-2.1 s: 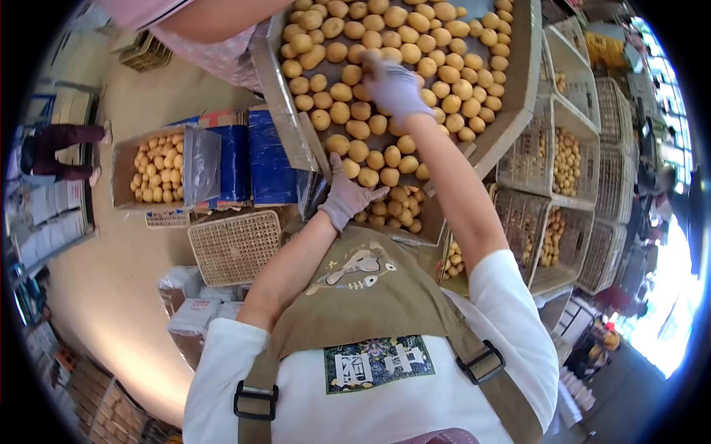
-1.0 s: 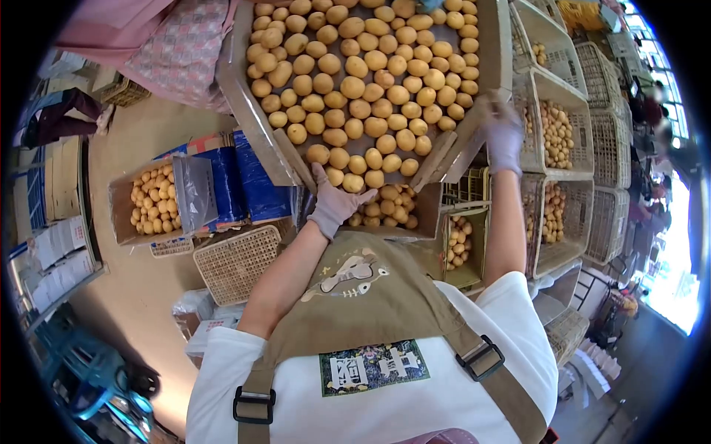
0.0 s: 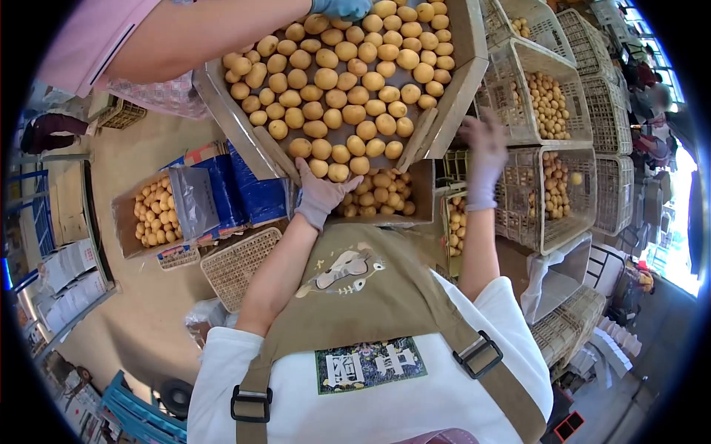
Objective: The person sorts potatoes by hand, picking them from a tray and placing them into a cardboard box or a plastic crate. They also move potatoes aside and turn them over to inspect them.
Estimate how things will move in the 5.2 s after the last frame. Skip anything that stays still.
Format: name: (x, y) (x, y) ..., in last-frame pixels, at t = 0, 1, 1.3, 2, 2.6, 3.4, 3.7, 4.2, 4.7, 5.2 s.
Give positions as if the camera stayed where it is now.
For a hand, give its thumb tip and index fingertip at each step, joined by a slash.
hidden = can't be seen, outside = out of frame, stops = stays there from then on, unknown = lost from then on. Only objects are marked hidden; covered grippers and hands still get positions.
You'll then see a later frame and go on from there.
yellow potato: hidden (362, 135) (361, 130) (453, 208) hidden hidden hidden hidden hidden hidden
yellow potato: hidden hidden hidden hidden hidden hidden hidden hidden (285, 98) (407, 109)
left hand: (298, 155)/(334, 147) (313, 158)/(328, 155) (296, 156)/(327, 153) (300, 156)/(334, 146) (299, 158)/(333, 150) (326, 168)/(335, 160) (297, 157)/(328, 153) stops
right hand: (473, 122)/(478, 111) (362, 170)/(355, 147) (350, 137)/(348, 121) (457, 212)/(458, 194) (350, 107)/(346, 89) (348, 163)/(344, 135) (350, 136)/(350, 118) (283, 120)/(275, 115) (282, 113)/(267, 105) (405, 124)/(403, 102)

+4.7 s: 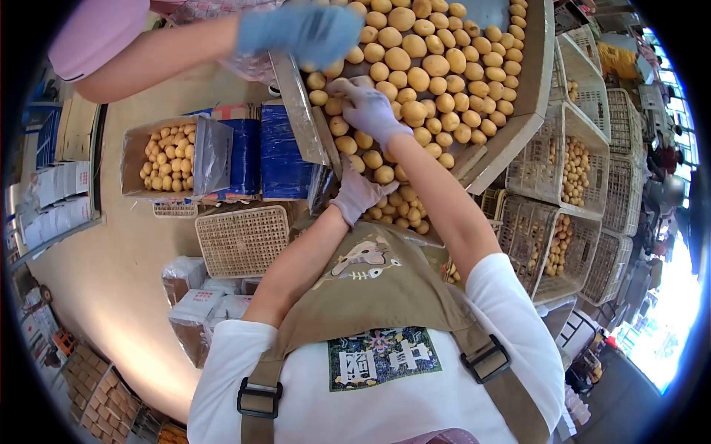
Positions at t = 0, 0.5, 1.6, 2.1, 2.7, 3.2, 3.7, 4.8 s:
yellow potato: (355, 89) (468, 142) hidden hidden hidden hidden hidden hidden
yellow potato: hidden hidden hidden (431, 108) (434, 105) (529, 217) hidden hidden
left hand: (343, 150)/(376, 154) (346, 149)/(380, 151) (394, 172)/(376, 153) (370, 153)/(390, 155) (352, 149)/(385, 151) (385, 153)/(391, 146) (362, 144)/(389, 152) (366, 132)/(374, 139)
right hand: (348, 102)/(336, 89) (461, 155)/(466, 135) (427, 139)/(431, 121) (408, 178)/(405, 149) (431, 105)/(442, 94) (531, 224)/(538, 202) (535, 208)/(543, 198) (412, 170)/(411, 141)

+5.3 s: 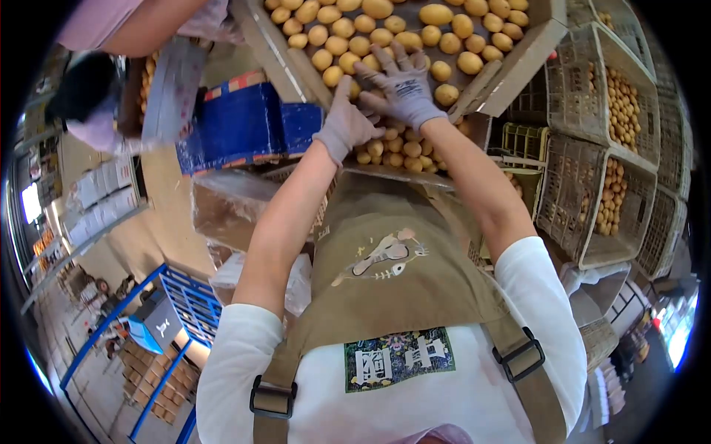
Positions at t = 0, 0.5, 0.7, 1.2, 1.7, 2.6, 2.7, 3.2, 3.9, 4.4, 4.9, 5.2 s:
plastic-lined cardboard box: (233, 213) (221, 220) (223, 220) (226, 218) (248, 244) (333, 154) (339, 140) (374, 141) stops
left hand: (345, 77)/(371, 97) (278, 232)/(268, 232) (264, 218)/(247, 221) (258, 201)/(261, 203) (273, 292)/(271, 290) (311, 225)/(326, 208) (315, 207)/(332, 189) (358, 138)/(361, 126) (329, 87)/(377, 83) (337, 91)/(369, 87) stops
right hand: (365, 95)/(357, 65) (367, 90)/(357, 65) (365, 88)/(357, 63) (372, 88)/(357, 62) (364, 87)/(349, 63) (361, 83)/(351, 58) (361, 83)/(351, 57) (363, 83)/(352, 56) (406, 143)/(397, 108) (405, 86)/(410, 58) (392, 97)/(396, 55) (428, 25)/(427, 14)

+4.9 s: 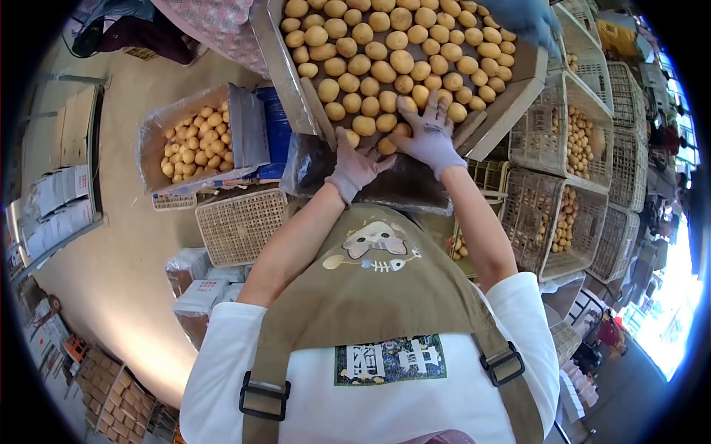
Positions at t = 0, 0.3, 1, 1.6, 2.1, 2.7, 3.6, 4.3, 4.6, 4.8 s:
yellow potato: hidden hidden (455, 44) (525, 92) hidden hidden hidden hidden hidden hidden
yellow potato: hidden hidden hidden hidden hidden (439, 76) (485, 170) hidden hidden hidden
right hand: (394, 139)/(401, 100) (439, 80)/(437, 69) (448, 52)/(455, 38) (522, 108)/(518, 88) (429, 160)/(430, 139) (430, 82)/(442, 69) (469, 167)/(487, 159) (466, 175)/(477, 160) (414, 121)/(420, 104) (387, 158)/(379, 131)

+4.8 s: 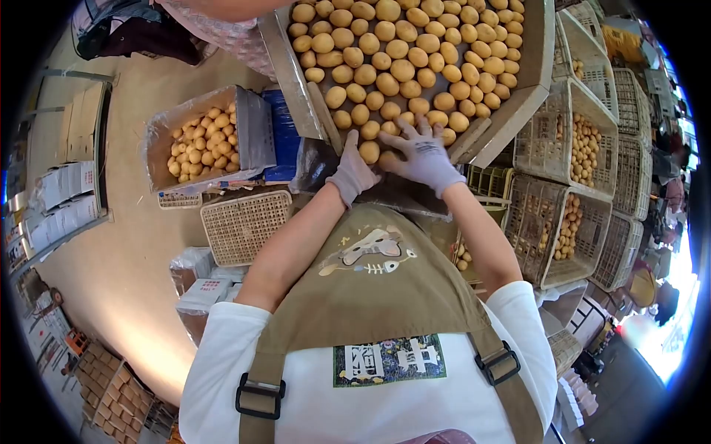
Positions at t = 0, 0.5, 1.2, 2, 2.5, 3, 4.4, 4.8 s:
yellow potato: hidden hidden hidden (445, 84) (491, 181) hidden hidden hidden
large yellow potato: hidden hidden hidden hidden hidden (365, 117) (426, 136) (427, 150)
left hand: (357, 131)/(381, 132) (365, 139)/(377, 140) (353, 131)/(375, 129) (343, 125)/(375, 130) (341, 126)/(374, 130) (394, 172)/(389, 136) (344, 129)/(383, 134) (345, 130)/(382, 134)
right hand: (391, 164)/(384, 137) (419, 103)/(430, 82) (395, 164)/(393, 141) (437, 84)/(442, 70) (488, 184)/(498, 165) (356, 140)/(344, 119) (412, 146)/(420, 116) (433, 137)/(425, 136)

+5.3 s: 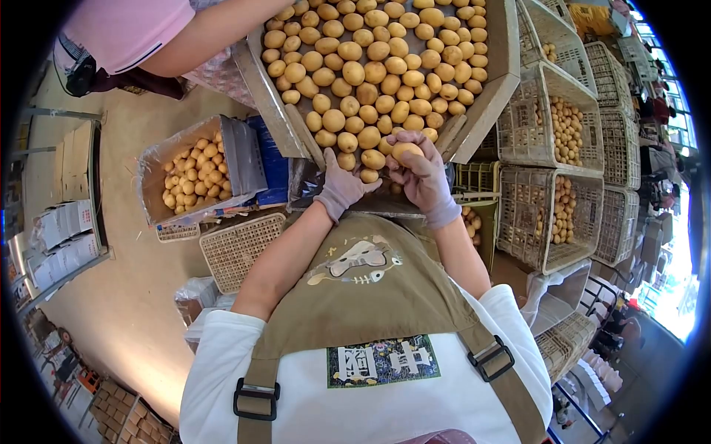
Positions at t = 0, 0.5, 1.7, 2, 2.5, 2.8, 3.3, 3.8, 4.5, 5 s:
large yellow potato: (408, 153) (413, 166) (403, 147) (407, 147) (406, 152) (395, 145) hidden hidden hidden hidden
right hand: (404, 155)/(406, 136) (427, 143)/(408, 151) (414, 129)/(401, 128) (416, 136)/(405, 127) (432, 125)/(401, 131) (391, 140)/(385, 126) (394, 155)/(396, 138) (396, 149)/(399, 131) (387, 153)/(388, 133) (394, 128)/(398, 109)

